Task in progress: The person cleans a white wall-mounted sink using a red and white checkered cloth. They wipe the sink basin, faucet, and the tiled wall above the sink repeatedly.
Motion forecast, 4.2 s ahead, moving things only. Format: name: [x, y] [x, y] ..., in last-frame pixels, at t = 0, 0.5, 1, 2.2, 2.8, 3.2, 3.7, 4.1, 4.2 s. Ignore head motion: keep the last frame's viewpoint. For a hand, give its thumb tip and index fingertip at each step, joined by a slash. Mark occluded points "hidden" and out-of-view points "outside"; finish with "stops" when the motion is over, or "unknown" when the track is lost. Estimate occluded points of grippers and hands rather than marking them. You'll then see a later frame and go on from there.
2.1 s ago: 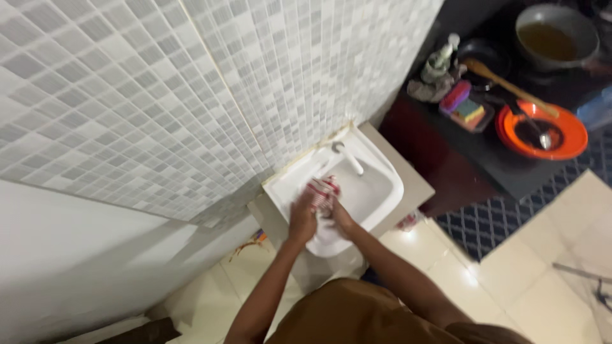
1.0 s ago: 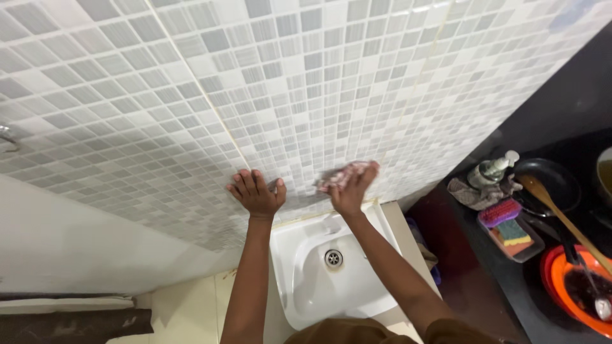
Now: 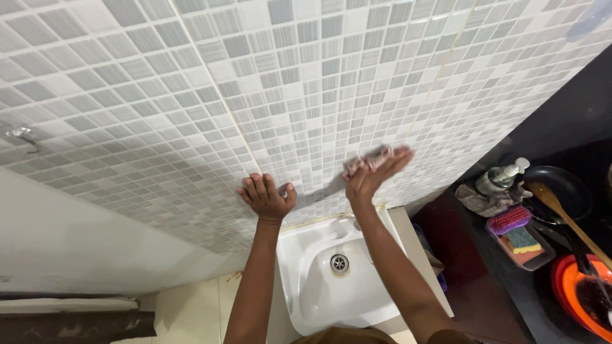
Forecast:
red and white checkered cloth: [373, 161] [338, 195] [313, 157] [315, 192] [282, 199] [300, 163] [354, 152] [288, 161] [318, 149]
left hand: [288, 184]/[265, 174] [290, 184]/[269, 174] [287, 185]/[271, 171] [228, 210]/[212, 188] [233, 215]/[214, 188] [233, 217]/[213, 191] [234, 210]/[210, 192] [257, 188]/[232, 178] [281, 186]/[258, 172]
right hand: [369, 161]/[404, 151] [326, 201]/[350, 184] [298, 165]/[329, 141] [308, 190]/[343, 182] [270, 207]/[291, 187] [288, 167]/[331, 149] [336, 160]/[385, 142] [276, 176]/[282, 148] [304, 162]/[322, 131]

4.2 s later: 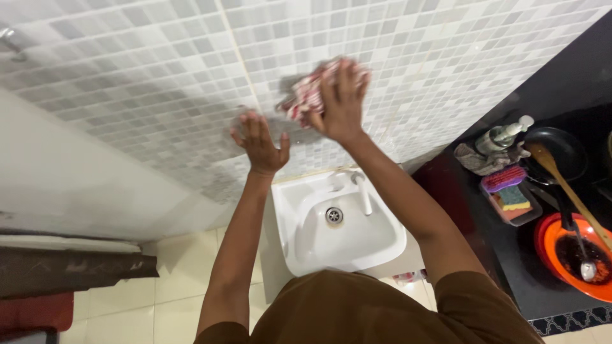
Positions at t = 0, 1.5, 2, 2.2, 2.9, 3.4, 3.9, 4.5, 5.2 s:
red and white checkered cloth: [322, 90] [387, 143] [351, 98] [366, 121] [332, 144] [343, 88] [318, 129] [222, 125] [205, 174]
left hand: [284, 133]/[261, 116] [308, 121]/[293, 104] [313, 125]/[301, 106] [268, 131]/[242, 113] [231, 144]/[210, 127] [233, 146]/[214, 128] [233, 149]/[213, 129] [260, 153]/[244, 136] [236, 174]/[208, 166]
right hand: [308, 106]/[327, 69] [383, 138]/[414, 130] [337, 102]/[378, 83] [357, 117]/[396, 106] [327, 141]/[358, 131] [349, 88]/[389, 82] [311, 127]/[346, 114] [227, 173]/[245, 111] [305, 201]/[309, 187]

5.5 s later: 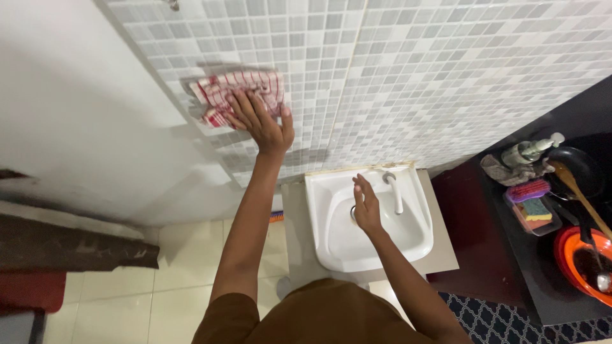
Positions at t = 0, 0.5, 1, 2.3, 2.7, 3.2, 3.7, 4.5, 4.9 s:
red and white checkered cloth: [239, 96] [298, 152] [323, 106] [366, 135] [331, 172] [354, 178] [322, 213] [335, 250] [334, 242]
left hand: [284, 110]/[251, 96] [323, 167]/[309, 153] [352, 125]/[338, 106] [362, 157]/[378, 141] [339, 200]/[340, 173] [354, 208]/[361, 183] [320, 245]/[324, 230] [349, 232]/[349, 256] [335, 208]/[343, 194]
right hand: [357, 186]/[359, 174] [376, 188]/[378, 176] [377, 182]/[378, 169] [391, 218]/[398, 211] [379, 239]/[389, 234] [363, 231]/[371, 226] [348, 228]/[354, 226] [333, 257]/[345, 260] [333, 248]/[356, 252]

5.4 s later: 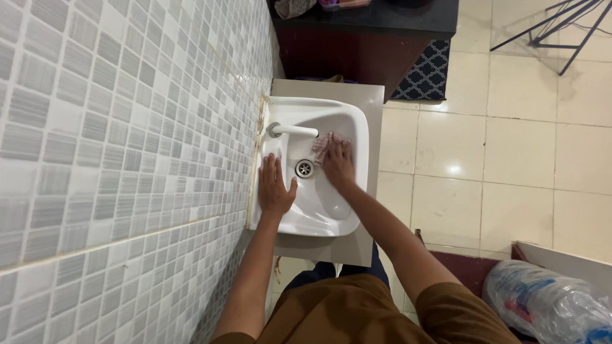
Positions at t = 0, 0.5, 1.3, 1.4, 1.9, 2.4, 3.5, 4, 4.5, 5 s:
red and white checkered cloth: [328, 148] [342, 165] [337, 205] [327, 210] [349, 210] [354, 163] [365, 149] [350, 96] [316, 85] [360, 90]
left hand: [294, 179]/[277, 157] [293, 178]/[277, 159] [291, 176]/[275, 159] [291, 176]/[275, 159] [290, 177]/[277, 160] [288, 180]/[277, 160] [301, 139]/[282, 112] [302, 126]/[285, 101] [313, 117]/[298, 92] [310, 119]/[292, 94]
right hand: [321, 165]/[327, 145] [332, 189]/[336, 165] [313, 215]/[325, 208] [305, 216]/[317, 206] [339, 225]/[345, 204] [345, 181]/[359, 161] [354, 169]/[366, 145] [335, 117]/[343, 92] [310, 86]/[315, 78] [359, 90]/[362, 81]

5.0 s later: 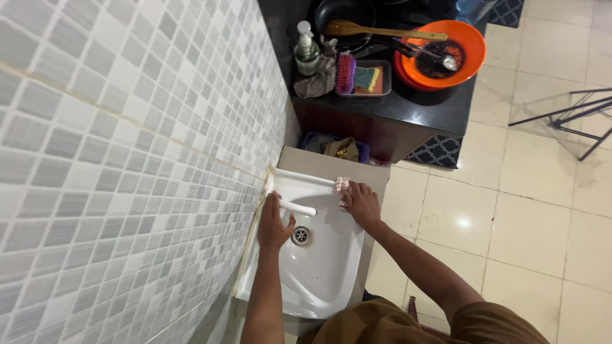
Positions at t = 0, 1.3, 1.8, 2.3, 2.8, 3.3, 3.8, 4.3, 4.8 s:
red and white checkered cloth: [346, 192] [338, 268] [332, 298] [310, 316] [318, 328] [330, 339] outside [274, 337] outside
left hand: [290, 215]/[275, 192] [280, 238]/[260, 217] [282, 299]/[266, 276] [278, 299]/[273, 280] [286, 310]/[272, 283] [295, 321]/[275, 285] outside/[262, 327] outside/[261, 335] outside/[286, 338]
right hand: [344, 193]/[351, 183] [327, 280]/[348, 262] [312, 306]/[341, 288] [282, 322]/[299, 301] outside/[309, 326] outside/[323, 330] outside outside/[265, 334] outside/[316, 340]

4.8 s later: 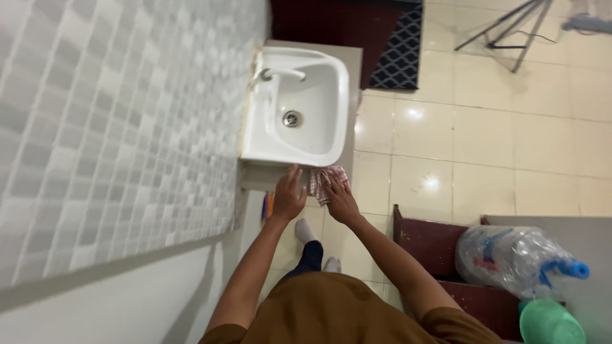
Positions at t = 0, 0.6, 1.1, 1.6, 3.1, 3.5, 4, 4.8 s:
red and white checkered cloth: [328, 183] [352, 151] [357, 117] [371, 63] [335, 20] [289, 5] [279, 3] outside
left hand: [304, 188]/[298, 169] [330, 161]/[313, 144] [334, 128]/[312, 120] [363, 97]/[344, 93] [332, 21]/[317, 38] [322, 8]/[309, 25] [321, 10]/[311, 26] [318, 77]/[319, 81]
right hand: [328, 199]/[323, 180] [341, 163]/[343, 145] [343, 133]/[345, 116] [365, 83]/[360, 67] [350, 27]/[334, 31] [306, 17]/[292, 21] [295, 14]/[277, 16] outside

